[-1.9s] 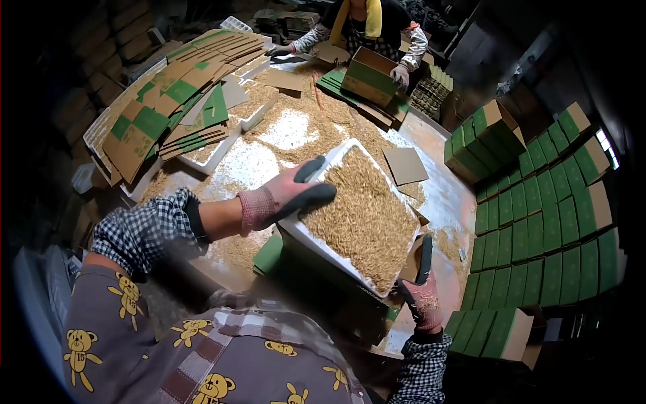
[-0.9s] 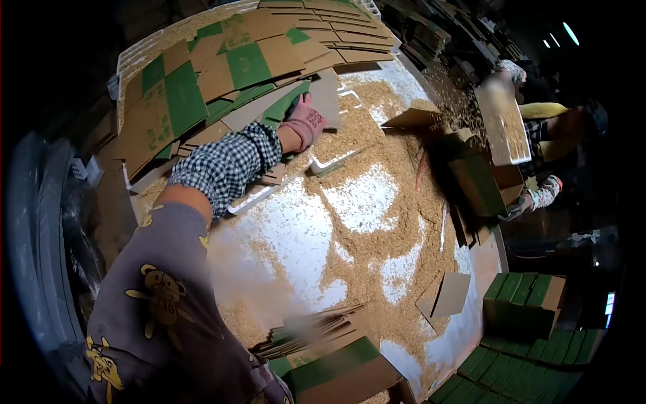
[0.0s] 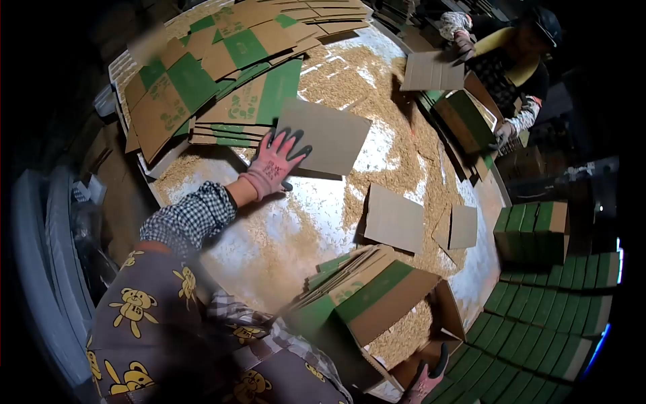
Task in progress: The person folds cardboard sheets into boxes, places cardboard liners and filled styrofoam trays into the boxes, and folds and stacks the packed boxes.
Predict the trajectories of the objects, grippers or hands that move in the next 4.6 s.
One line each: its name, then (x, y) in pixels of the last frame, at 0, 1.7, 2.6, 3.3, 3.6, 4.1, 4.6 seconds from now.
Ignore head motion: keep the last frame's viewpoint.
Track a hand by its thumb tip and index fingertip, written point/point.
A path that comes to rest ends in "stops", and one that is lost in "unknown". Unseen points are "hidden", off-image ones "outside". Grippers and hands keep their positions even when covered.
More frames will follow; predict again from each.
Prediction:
green and brown cardboard box: (394, 323) outside outside stops
grey cardboard liner sheet: (323, 137) outside outside hidden hidden hidden hidden
green and brown cardboard box: hidden hidden outside (384, 352) (446, 398) (407, 394) (399, 367)
left hand: (287, 187)/(300, 151) (430, 378)/(441, 379) outside (377, 344)/(398, 326) (416, 370)/(443, 357) (393, 380)/(410, 374) (385, 334)/(394, 310)
right hand: (425, 364)/(448, 347) outside outside (406, 381)/(415, 376) (462, 388)/(472, 376) (457, 378)/(483, 374) (380, 397)/(434, 381)

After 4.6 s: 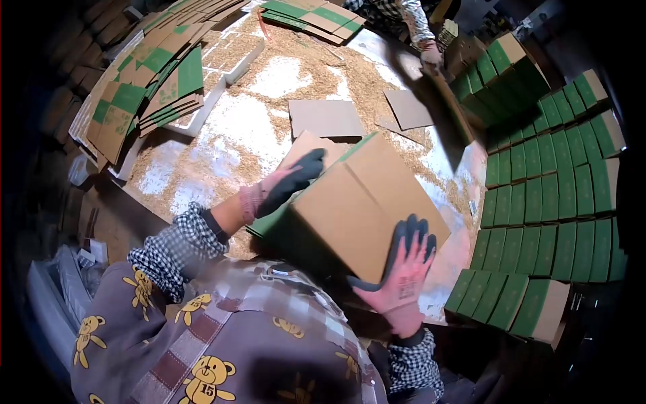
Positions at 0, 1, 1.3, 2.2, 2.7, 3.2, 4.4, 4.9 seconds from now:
grey cardboard liner sheet: (325, 118) (325, 118) (325, 118) hidden hidden (277, 161) (393, 223) (393, 236)
green and brown cardboard box: (348, 212) (354, 219) (359, 213) (321, 269) (356, 273) (371, 217) (394, 228) (389, 231)
white foam tray filled with husks: (197, 111) (185, 124) (201, 163) (355, 182) (369, 201) (382, 223) hidden hidden
left hand: (313, 181)/(323, 164) (211, 153)/(204, 134) (232, 155)/(226, 141) (253, 189)/(267, 136) (347, 178)/(340, 141) (260, 144)/(250, 139) (337, 226)/(354, 216) (382, 196)/(405, 187)
right hand: (363, 278)/(416, 222) (409, 262)/(417, 235) (416, 251)/(422, 224) (434, 256)/(434, 229) (416, 247)/(432, 216) (424, 252)/(435, 228) (381, 259)/(388, 225) (462, 269)/(478, 242)

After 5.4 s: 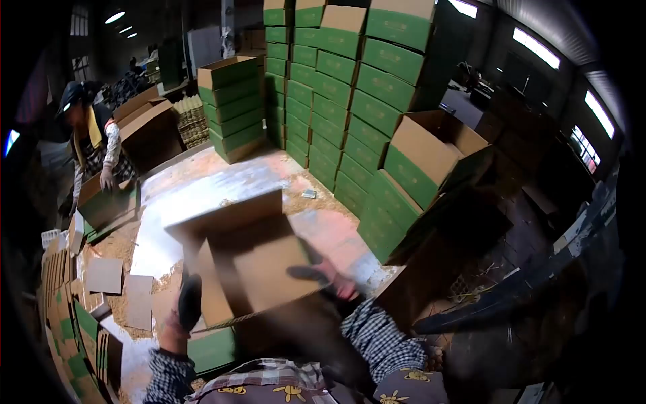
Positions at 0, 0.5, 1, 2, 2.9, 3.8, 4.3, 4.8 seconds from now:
green and brown cardboard box: (247, 268) (444, 113) (446, 141) (416, 142) stops
green and brown cardboard box: (210, 348) (210, 348) (210, 348) (243, 328) (228, 296) (198, 314) (194, 312) (209, 308)
white foam tray filled with husks: (90, 299) (90, 299) (90, 299) (90, 299) (90, 299) (87, 296) (131, 326) (141, 320)
left hand: (200, 292)/(196, 275) (407, 126)/(408, 121) (439, 154)/(444, 145) (161, 357)/(164, 330) (168, 323)/(159, 301) (107, 308)/(98, 300) (118, 317)/(108, 314) (125, 340)/(126, 343)
right hand: (297, 272)/(297, 239) (490, 160)/(480, 160) (485, 155)/(475, 153) (244, 235)/(243, 217) (229, 341)/(209, 288) (202, 305)/(208, 282) (216, 293)/(216, 279) (233, 289)/(219, 274)

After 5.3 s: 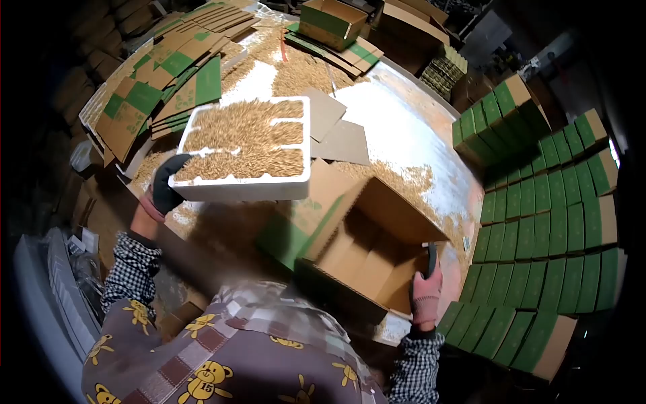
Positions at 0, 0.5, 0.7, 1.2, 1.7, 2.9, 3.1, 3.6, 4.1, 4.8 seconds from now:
grey cardboard liner sheet: (323, 113) (323, 113) (323, 113) (314, 114) (364, 239) (573, 304) (573, 359) hidden hidden hidden
green and brown cardboard box: (373, 247) (354, 291) (361, 252) (368, 244) (369, 247) (578, 323) (573, 347) (555, 369) (548, 370) hidden
white foam tray filled with husks: (245, 144) (370, 221) (367, 232) (366, 265) (366, 265) hidden hidden hidden hidden hidden
small stack of flattened cartons: (303, 217) (303, 217) (303, 217) (303, 217) (303, 217) (303, 217) (303, 217) (303, 217) (303, 217) (335, 244)
left hand: (197, 180)/(200, 156) (349, 221)/(345, 184) (332, 245)/(321, 218) (304, 131)/(314, 114) (331, 232)/(338, 236) (561, 304)/(565, 284) (572, 348)/(572, 328) (540, 357)/(563, 361) (543, 368)/(561, 363) (317, 239)/(314, 207)
right hand: (420, 273)/(433, 249) (419, 282)/(432, 251) (425, 286)/(438, 246) (420, 271)/(426, 244) (428, 267)/(437, 245) (531, 400)/(537, 392) (538, 386)/(542, 377) (487, 369)/(492, 380) (450, 343)/(456, 354) (433, 221)/(450, 218)

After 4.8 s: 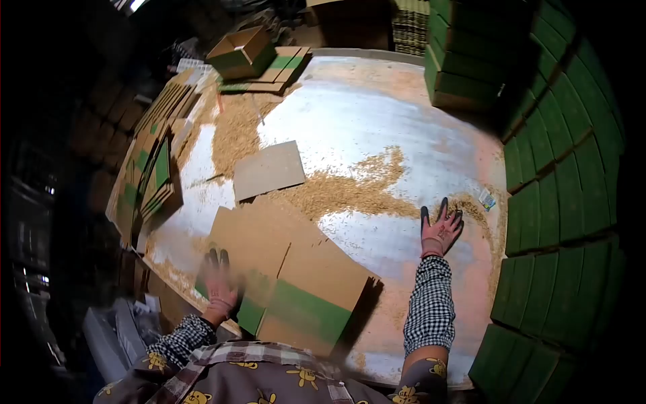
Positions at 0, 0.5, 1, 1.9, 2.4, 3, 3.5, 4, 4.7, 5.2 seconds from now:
small stack of flattened cartons: (283, 278) (270, 276) (202, 238) (117, 225) stops
bundle of flattened green and brown cartons: (136, 187) (136, 187) (136, 187) (101, 203) (75, 196) (63, 204) (71, 205) (72, 202) (88, 190) (81, 196)
left hand: (241, 280)/(223, 252) (238, 280)/(222, 255) (182, 247)/(176, 231) (130, 224)/(123, 211) (107, 220)/(96, 216) (108, 214)/(101, 212) (109, 221)/(103, 216) (108, 220)/(102, 216) (113, 212)/(106, 201) (112, 208)/(106, 200)
right hand: (420, 215)/(446, 203) (406, 244)/(410, 230) (249, 279)/(257, 269) (157, 183)/(161, 182) (111, 197)/(116, 186) (95, 170)/(101, 161) (86, 184)/(88, 175) (95, 159)/(95, 143) (110, 167)/(113, 160) (90, 175)/(93, 176)

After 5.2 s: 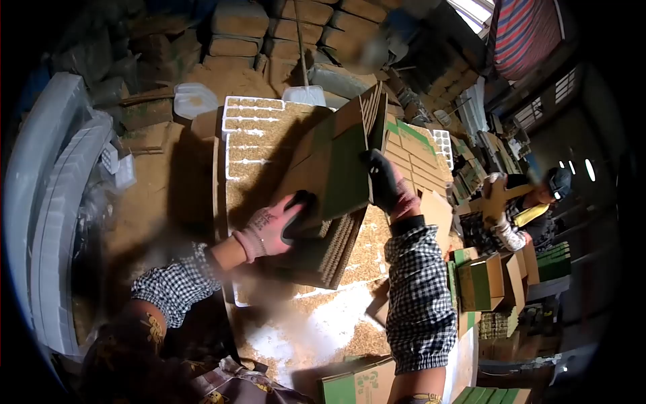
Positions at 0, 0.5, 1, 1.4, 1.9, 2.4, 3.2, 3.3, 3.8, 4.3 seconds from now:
bundle of flattened green and brown cartons: (328, 187) (379, 267) (378, 346) (350, 324) outside outside outside outside outside outside
left hand: (297, 239)/(301, 202) (309, 341)/(337, 318) (277, 373)/(304, 347) (341, 328)/(362, 307) outside outside (372, 380)/(369, 365) (353, 386)/(353, 366) (338, 401)/(353, 375) outside
right hand: (365, 155)/(356, 155) (417, 299)/(422, 280) (390, 372)/(401, 356) (344, 333)/(367, 320) (374, 402)/(382, 390) outside outside outside outside outside

